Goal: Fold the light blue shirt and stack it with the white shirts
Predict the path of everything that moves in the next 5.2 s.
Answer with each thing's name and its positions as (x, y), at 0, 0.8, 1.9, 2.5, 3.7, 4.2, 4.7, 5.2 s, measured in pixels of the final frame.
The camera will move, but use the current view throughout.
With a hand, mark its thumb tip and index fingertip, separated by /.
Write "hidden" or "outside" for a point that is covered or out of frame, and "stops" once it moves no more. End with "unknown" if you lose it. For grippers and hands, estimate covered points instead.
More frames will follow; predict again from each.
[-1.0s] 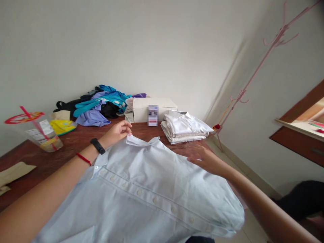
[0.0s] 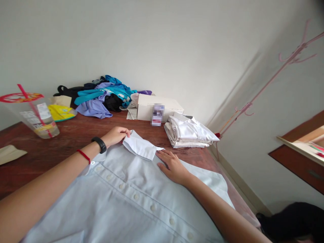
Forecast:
left hand: (128, 136)/(129, 137) (135, 146)/(137, 136) (129, 148)/(131, 145) (178, 188)/(184, 173) (182, 192)/(178, 168) (180, 187)/(178, 167) (176, 152)/(180, 153) (169, 150)/(170, 152)
right hand: (159, 165)/(155, 153) (160, 165)/(157, 149) (187, 188)/(182, 170) (218, 174)/(217, 175) (190, 180)/(185, 168) (196, 179)/(196, 165) unknown

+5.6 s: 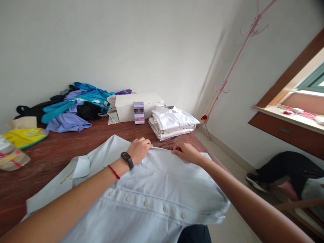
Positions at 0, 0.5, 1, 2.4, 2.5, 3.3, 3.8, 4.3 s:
left hand: (149, 147)/(152, 149) (143, 156)/(150, 146) (147, 160)/(148, 144) (115, 140)/(119, 135) (116, 139)/(119, 136) (110, 139)/(113, 140) (111, 145)/(118, 144) (106, 152)/(113, 150)
right hand: (174, 152)/(175, 154) (173, 152)/(176, 154) (174, 152)/(175, 154) (169, 152)/(166, 149) (163, 153)/(158, 147) (152, 149)/(148, 150) (144, 154)/(134, 154) (141, 162)/(132, 158)

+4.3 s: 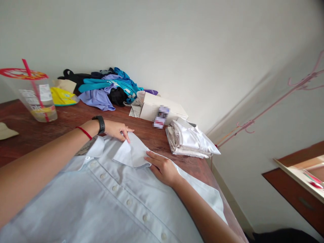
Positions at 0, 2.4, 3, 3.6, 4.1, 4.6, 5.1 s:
light blue button-up shirt: (129, 200) (127, 199) (130, 184) (134, 192) (133, 189) (131, 189) (132, 195)
left hand: (122, 140)/(128, 141) (139, 128)/(130, 126) (144, 121)/(143, 118) (155, 153)/(160, 149) (161, 162)/(161, 147) (162, 162)/(162, 148) (139, 224)/(150, 193)
right hand: (151, 166)/(144, 158) (165, 153)/(162, 154) (175, 158)/(177, 159) (198, 177)/(202, 179) (216, 183)/(219, 186) (213, 181)/(212, 181) (156, 180)/(156, 161)

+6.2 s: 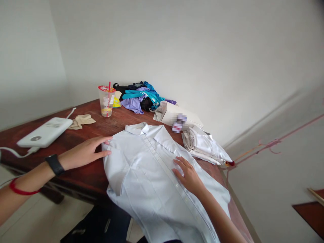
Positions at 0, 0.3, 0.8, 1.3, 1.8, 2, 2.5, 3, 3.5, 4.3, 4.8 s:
light blue button-up shirt: (159, 177) (162, 178) (156, 173) (157, 169) (159, 173) (160, 173) (161, 174) (158, 173) (152, 161) stops
left hand: (112, 152)/(113, 138) (115, 148)/(106, 152) (116, 129)/(110, 133) (116, 163)/(131, 154) (113, 171)/(121, 160) (113, 171)/(119, 159) (110, 170)/(113, 159) (113, 150)/(111, 131) (109, 151)/(112, 133) (112, 155)/(104, 134) (108, 148)/(107, 124)
right hand: (175, 169)/(173, 162) (177, 179)/(178, 167) (168, 164)/(170, 155) (166, 157)/(168, 150) (148, 203)/(143, 187) (134, 232)/(131, 199) (137, 223)/(130, 203) (128, 160)/(129, 150) (124, 132)/(127, 133) (102, 126)/(111, 120) (119, 125)/(117, 125)

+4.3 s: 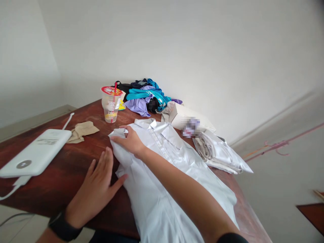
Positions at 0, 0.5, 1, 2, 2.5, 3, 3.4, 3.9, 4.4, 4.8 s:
light blue button-up shirt: (168, 179) (170, 182) (172, 183) (176, 189) (175, 188) (177, 191) (175, 188) (178, 190) (179, 187) (179, 187)
left hand: (124, 175)/(113, 150) (120, 168)/(116, 137) (132, 178)/(136, 168) (125, 195)/(142, 185) (127, 182)/(132, 180) (123, 177)/(143, 166) (122, 180)/(142, 170) (136, 204)/(150, 181) (139, 190)/(150, 164) (141, 156)/(141, 140)
right hand: (110, 139)/(118, 129) (129, 135)/(127, 135) (137, 140)/(142, 133) (146, 159)/(147, 150) outside/(143, 233) outside/(142, 230) outside/(143, 237) (147, 226)/(148, 222) (155, 191)/(153, 188) (155, 192)/(152, 190)

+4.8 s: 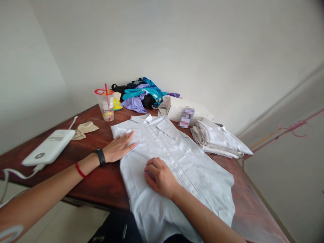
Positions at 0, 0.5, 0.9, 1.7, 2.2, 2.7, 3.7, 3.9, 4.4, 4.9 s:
light blue button-up shirt: (170, 170) (167, 169) (166, 168) (167, 169) (167, 169) (167, 168) (163, 165) stops
left hand: (134, 147)/(135, 133) (131, 150)/(138, 140) (132, 149)/(141, 140) (131, 144)/(133, 136) (136, 137)/(136, 125) (138, 130)/(137, 128) (143, 144)/(146, 137) (144, 146)/(146, 136) (133, 135)/(141, 129) (137, 142)/(141, 134)
right hand: (146, 175)/(144, 173) (145, 175)/(143, 173) (146, 175)/(144, 172) (146, 174)/(144, 172) (146, 175)/(143, 173) (146, 174)/(144, 172) (112, 196)/(112, 173) (111, 201)/(111, 179) (132, 157)/(127, 155) (127, 163)/(125, 160)

